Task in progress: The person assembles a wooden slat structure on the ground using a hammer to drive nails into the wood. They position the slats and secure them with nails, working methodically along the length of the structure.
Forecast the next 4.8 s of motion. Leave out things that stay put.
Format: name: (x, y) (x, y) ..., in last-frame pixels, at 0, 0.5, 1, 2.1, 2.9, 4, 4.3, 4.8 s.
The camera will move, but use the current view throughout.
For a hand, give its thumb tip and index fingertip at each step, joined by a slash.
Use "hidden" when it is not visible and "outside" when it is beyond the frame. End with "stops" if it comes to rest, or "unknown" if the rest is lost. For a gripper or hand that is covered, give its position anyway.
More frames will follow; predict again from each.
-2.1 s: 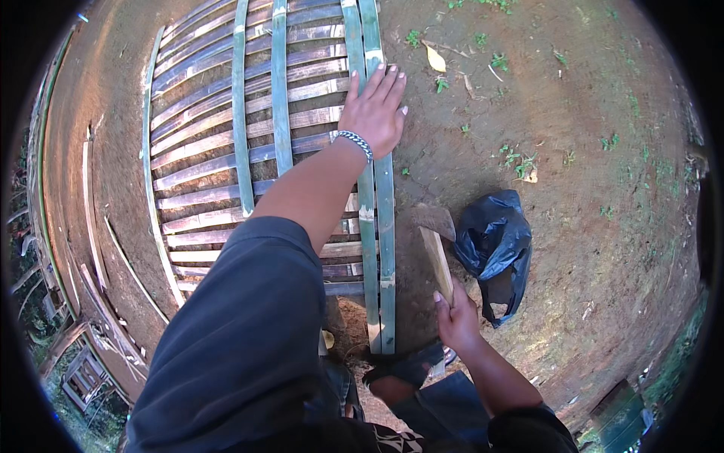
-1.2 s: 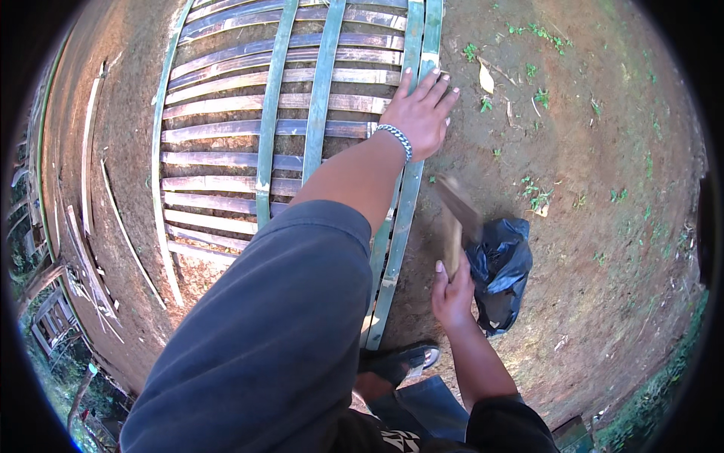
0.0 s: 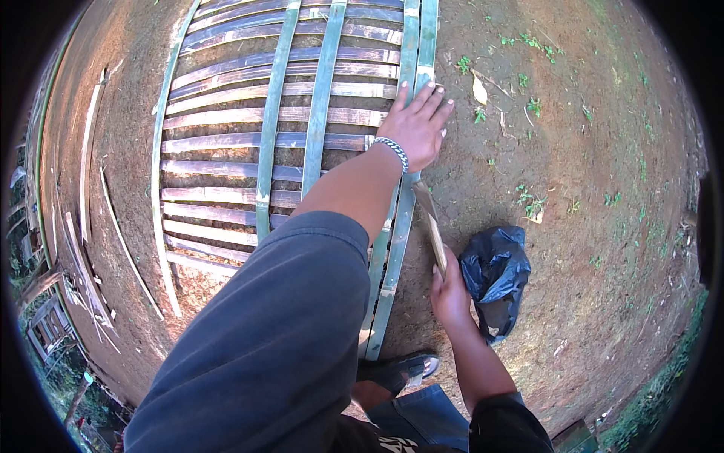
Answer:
hatchet with wooden handle: (433, 229) (457, 245) (426, 223) (515, 330) (465, 314) (431, 252) (434, 249) (438, 225)
bamboo slat, dark on one side and pale on the other: (249, 170) (249, 170) (249, 170) (249, 170) (274, 187) stops
right hand: (436, 269)/(447, 246) (438, 274)/(455, 253) (433, 265)/(442, 247) (482, 373)/(492, 360) (435, 363)/(443, 347) (410, 298)/(421, 284) (408, 292)/(418, 278) (423, 270)/(444, 248)

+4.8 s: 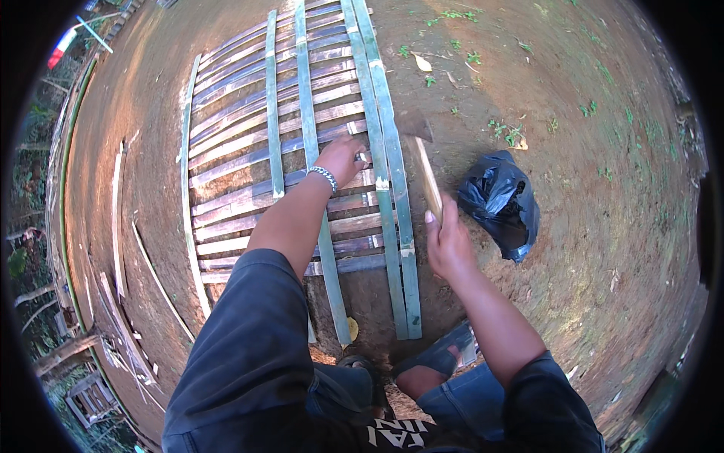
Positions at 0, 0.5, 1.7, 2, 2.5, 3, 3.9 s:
hatchet with wooden handle: (427, 170) (425, 163) (564, 135) (519, 114) (466, 109) (417, 142) (423, 154)
bamboo slat frame with green rails: (303, 181) (303, 181) (302, 200) (300, 195) (265, 191) (181, 178) (168, 179)
bamboo slat, dark on one side and pale on the other: (283, 181) (273, 184) (269, 186) (270, 185) (250, 179) (171, 177) (161, 180)
left hand: (362, 164)/(361, 151) (365, 163)/(365, 152) (410, 282)/(387, 278) (405, 280)/(390, 284) (374, 352)/(346, 348) (259, 449)/(207, 406) outside/(181, 413)
right hand: (429, 215)/(442, 191) (435, 208)/(446, 189) (569, 178)/(568, 165) (519, 147)/(519, 145) (465, 156)/(464, 132) (419, 207)/(413, 169) (412, 218)/(401, 184)

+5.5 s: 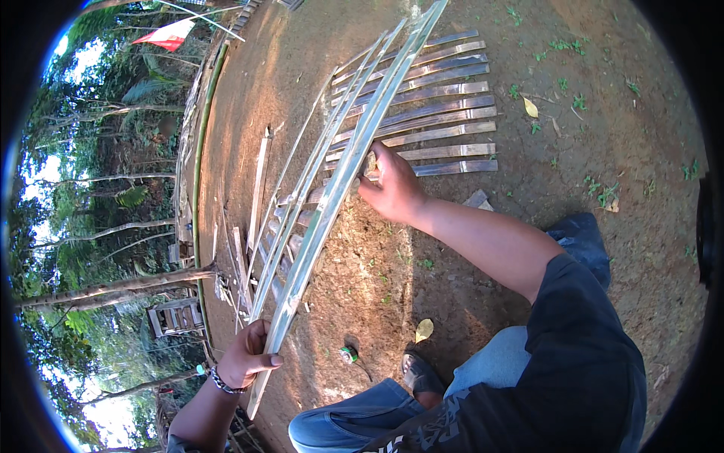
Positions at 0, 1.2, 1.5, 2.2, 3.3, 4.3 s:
hatchet with wooden handle: (480, 202) (480, 202) (490, 234) (426, 220) (460, 197) (540, 200)
bamboo slat frame with green rails: (308, 190) (314, 198) (312, 200) (317, 199) (322, 198) (364, 216)
bamboo slat, dark on one side and pale on the other: (339, 179) (409, 240) stops
left hand: (281, 362)/(276, 337) (293, 361)/(289, 337) (299, 356)/(292, 335) (306, 359)/(297, 336) (309, 359)/(302, 336) (398, 357)/(382, 338)
right hand: (354, 178)/(358, 150) (499, 266)/(498, 245) (526, 269)/(523, 239) (490, 241)/(475, 230) (491, 239)/(480, 228) (511, 259)/(508, 238)

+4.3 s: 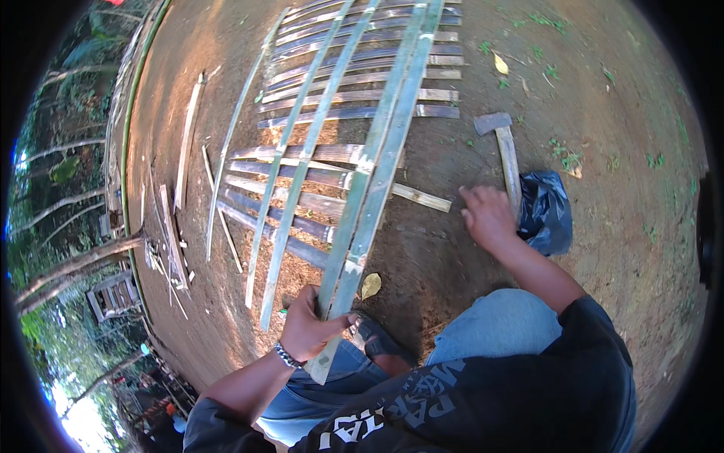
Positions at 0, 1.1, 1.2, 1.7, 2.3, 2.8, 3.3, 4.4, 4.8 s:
bamboo slat frame with green rails: (308, 155) (342, 155) (344, 156) (358, 157) stops
bamboo slat, dark on one side and pale on the other: (398, 190) (363, 143) (364, 141) (358, 138) stops
left hand: (353, 319)/(331, 298) (409, 293)/(383, 284) (416, 289)/(389, 279) (427, 278)/(400, 265) (431, 275)/(404, 262) (432, 275)/(404, 261) (432, 274)/(404, 260) (417, 145)/(420, 135) (419, 148)/(424, 136)
right hand: (469, 211)/(466, 190) (473, 156)/(475, 155) (466, 156)/(468, 153) (463, 152)/(463, 137) (456, 156)/(459, 144) (454, 154)/(457, 144) (452, 152)/(458, 144) (477, 197)/(486, 185) (512, 204)/(526, 190)

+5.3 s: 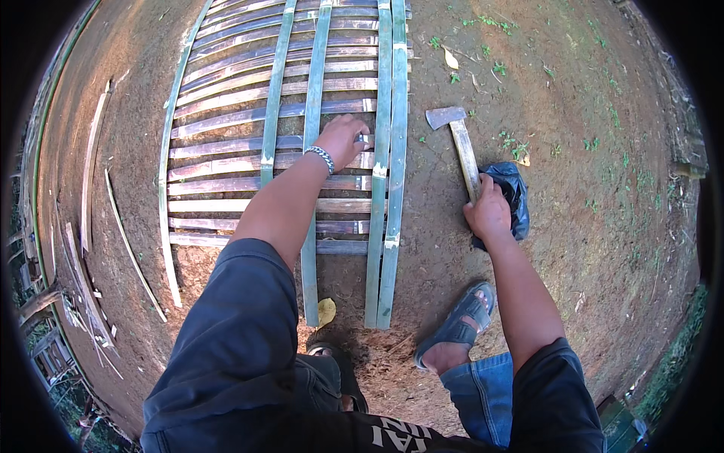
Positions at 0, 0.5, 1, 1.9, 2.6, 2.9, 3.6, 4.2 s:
hatchet with wooden handle: (465, 155) (433, 170) (425, 155) (428, 156) (427, 160) (431, 163) (431, 173) (437, 166)
right hand: (471, 203)/(484, 177) (413, 217)/(424, 211) (392, 201)/(414, 196) (391, 203)/(414, 196) (391, 205)/(416, 197) (405, 206)/(424, 198) (429, 219)/(441, 200) (435, 215)/(446, 196)

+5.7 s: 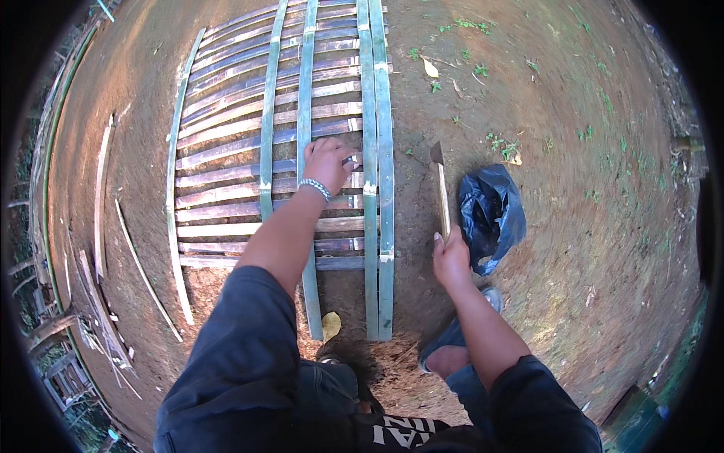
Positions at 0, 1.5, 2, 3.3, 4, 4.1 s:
hatchet with wooden handle: (441, 193) (428, 196) (427, 198) (416, 156) (406, 188) (421, 186)
bamboo slat frame with green rails: (285, 185) (217, 158) (216, 158) (244, 173) stops
bamboo slat, dark on one side and pale on the other: (281, 166) (236, 138) (242, 135) (267, 170) (268, 170) (272, 174)
left hand: (349, 163)/(351, 148) (307, 322)/(247, 235) (307, 321)/(245, 236) (336, 294)/(290, 235) stops
right hand: (437, 237)/(450, 224) (425, 235)/(422, 202) (436, 238)/(434, 201) (432, 190)/(418, 177) (419, 199)/(395, 205) (422, 184)/(401, 188)

